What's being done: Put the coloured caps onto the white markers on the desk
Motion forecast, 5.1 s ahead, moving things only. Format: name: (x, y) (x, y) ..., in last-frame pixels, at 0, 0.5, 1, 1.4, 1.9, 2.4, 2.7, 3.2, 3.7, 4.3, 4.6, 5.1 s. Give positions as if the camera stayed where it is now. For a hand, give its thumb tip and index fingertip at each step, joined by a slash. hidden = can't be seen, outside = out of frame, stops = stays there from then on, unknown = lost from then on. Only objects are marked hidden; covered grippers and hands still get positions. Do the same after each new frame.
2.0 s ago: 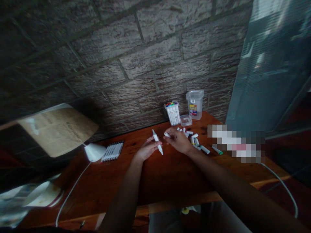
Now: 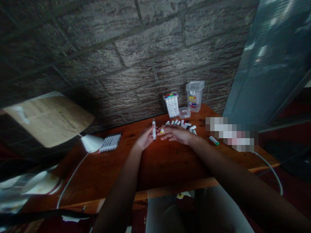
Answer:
right hand: (162, 128)/(159, 131) (163, 141)/(162, 138) (174, 122)/(175, 122) (179, 125)/(179, 125) (166, 132)/(166, 135) (162, 140)/(162, 142) stops

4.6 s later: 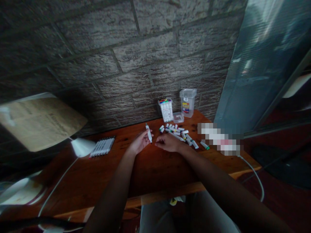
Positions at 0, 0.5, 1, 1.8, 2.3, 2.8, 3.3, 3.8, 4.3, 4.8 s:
white marker: (149, 133) (150, 134) (149, 133) (150, 134) (151, 134) (152, 134) (153, 135) (154, 135) stops
left hand: (150, 129)/(152, 131) (150, 130)/(152, 131) (150, 130)/(152, 131) (151, 130)/(152, 131) (152, 130)/(153, 132) (153, 131)/(154, 133) (155, 133)/(155, 133) (157, 133)/(155, 135) stops

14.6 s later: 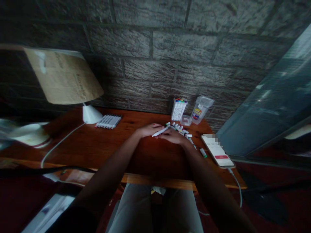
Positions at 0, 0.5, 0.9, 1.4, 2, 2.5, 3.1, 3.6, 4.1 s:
white marker: (161, 131) (160, 132) (160, 133) (161, 136) stops
left hand: (166, 128)/(163, 132) (165, 129)/(164, 130) (165, 130)/(164, 131) (157, 116)/(163, 126) (158, 118)/(163, 126) (161, 121)/(163, 126) (161, 121)/(163, 126) (162, 123)/(164, 127) (164, 125)/(164, 129)

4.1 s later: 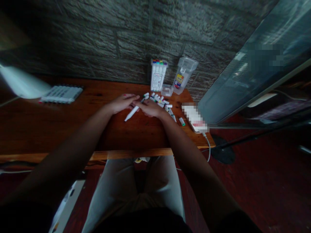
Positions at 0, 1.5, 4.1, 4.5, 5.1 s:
left hand: (139, 97)/(140, 101) (141, 98)/(140, 102) (138, 101)/(140, 105) stops
right hand: (133, 101)/(139, 112) (131, 103)/(138, 114) (127, 104)/(136, 113) (129, 107)/(138, 115) (133, 101)/(141, 108)

